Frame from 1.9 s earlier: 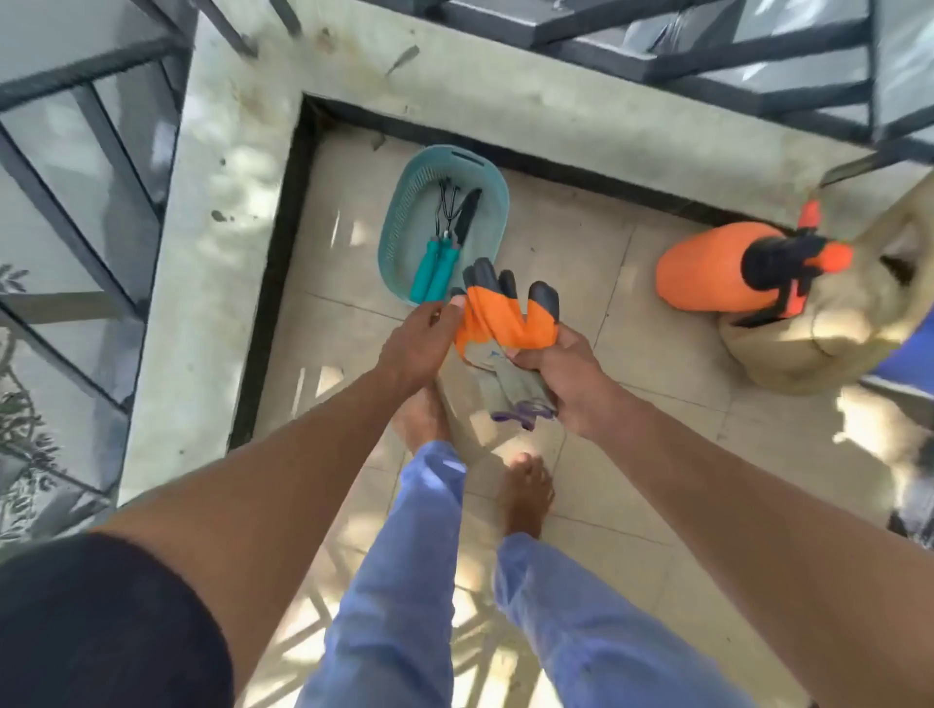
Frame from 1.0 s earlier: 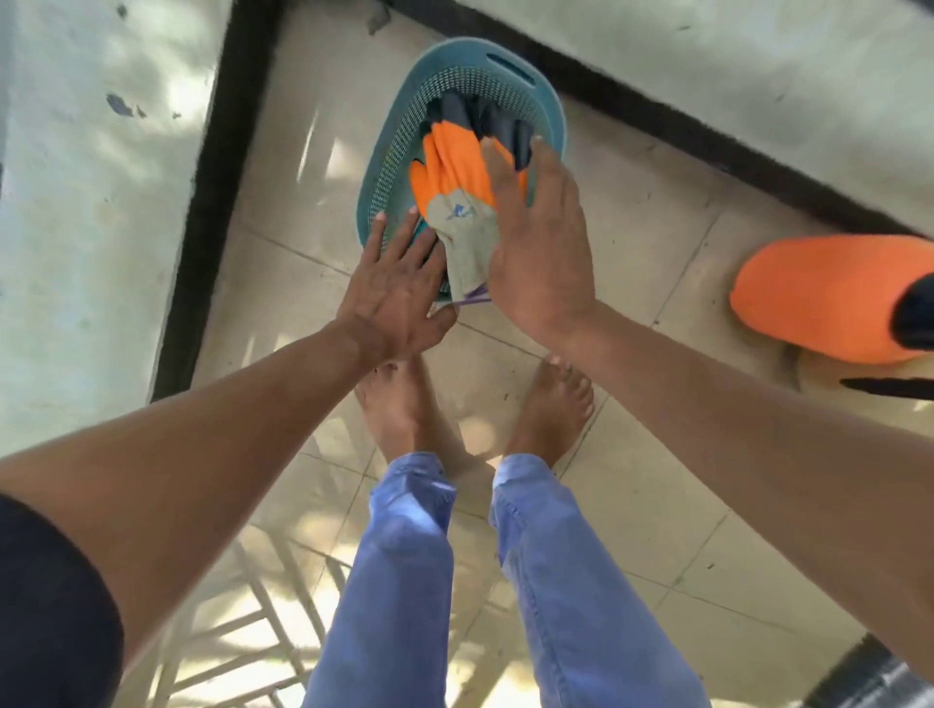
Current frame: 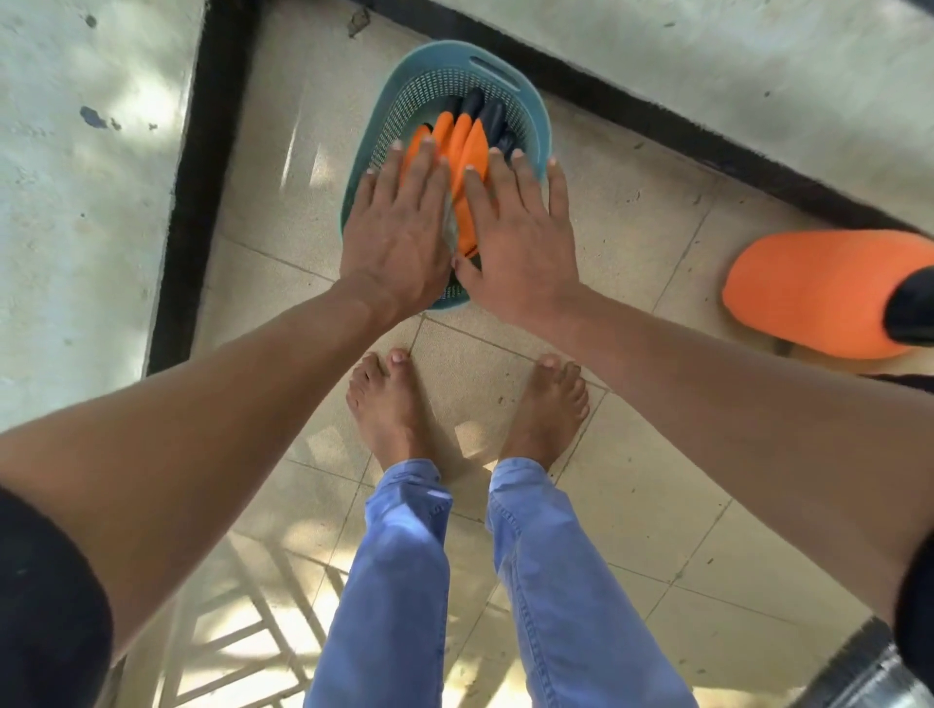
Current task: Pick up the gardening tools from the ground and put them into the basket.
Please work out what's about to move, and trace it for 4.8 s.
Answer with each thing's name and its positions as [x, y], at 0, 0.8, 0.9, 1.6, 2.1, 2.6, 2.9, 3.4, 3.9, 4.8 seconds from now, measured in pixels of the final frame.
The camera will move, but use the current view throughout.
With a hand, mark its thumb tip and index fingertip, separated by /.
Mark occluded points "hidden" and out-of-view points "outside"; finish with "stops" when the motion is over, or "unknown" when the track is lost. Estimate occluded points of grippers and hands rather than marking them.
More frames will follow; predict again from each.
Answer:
orange and grey gardening gloves: [458, 182] [442, 200] stops
left hand: [449, 231]/[432, 155] [386, 367]/[361, 284] [372, 424]/[358, 361] outside outside outside outside outside outside outside
right hand: [456, 250]/[479, 173] [465, 321]/[475, 272] [460, 355]/[475, 309] outside/[325, 665] outside outside outside outside outside outside

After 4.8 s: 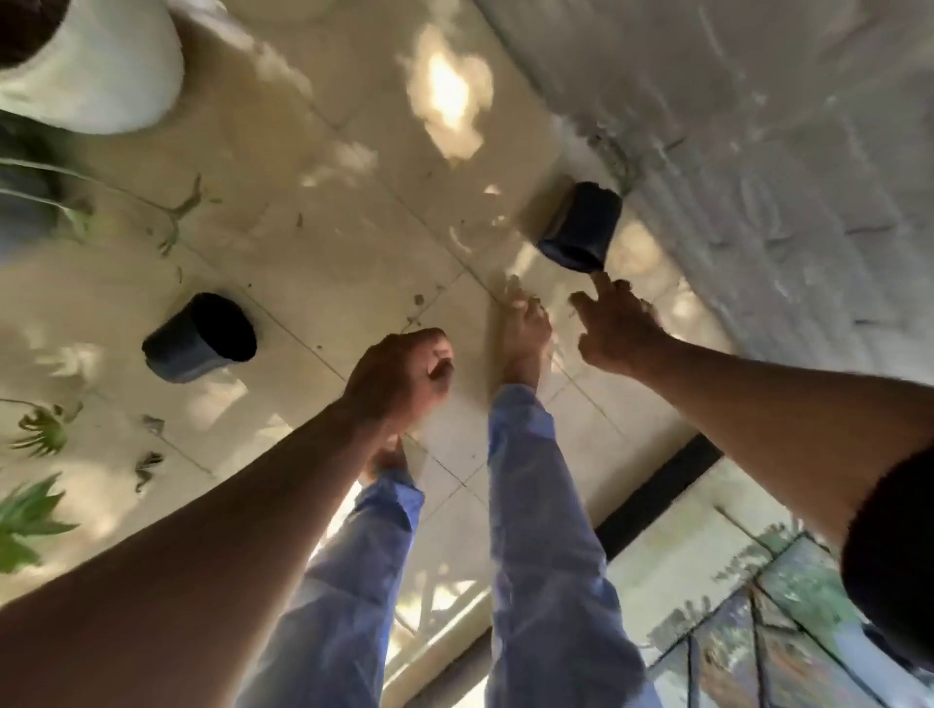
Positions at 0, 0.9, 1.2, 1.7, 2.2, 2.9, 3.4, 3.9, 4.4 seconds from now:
small black plastic pot: [581, 228] [437, 216] [367, 292] [308, 444] [280, 473] [160, 705] outside outside outside
small black plastic pot: [200, 337] [200, 337] [200, 337] [200, 337] [192, 350] [91, 630] outside outside outside
left hand: [452, 364]/[452, 358] [472, 287]/[427, 231] [402, 305]/[375, 320] [328, 453]/[318, 467] [306, 478]/[303, 489] outside outside outside outside
right hand: [591, 336]/[581, 305] [469, 237]/[467, 223] [409, 288]/[385, 271] [228, 362]/[237, 361] [180, 367]/[215, 374] [96, 693]/[68, 662] outside outside outside

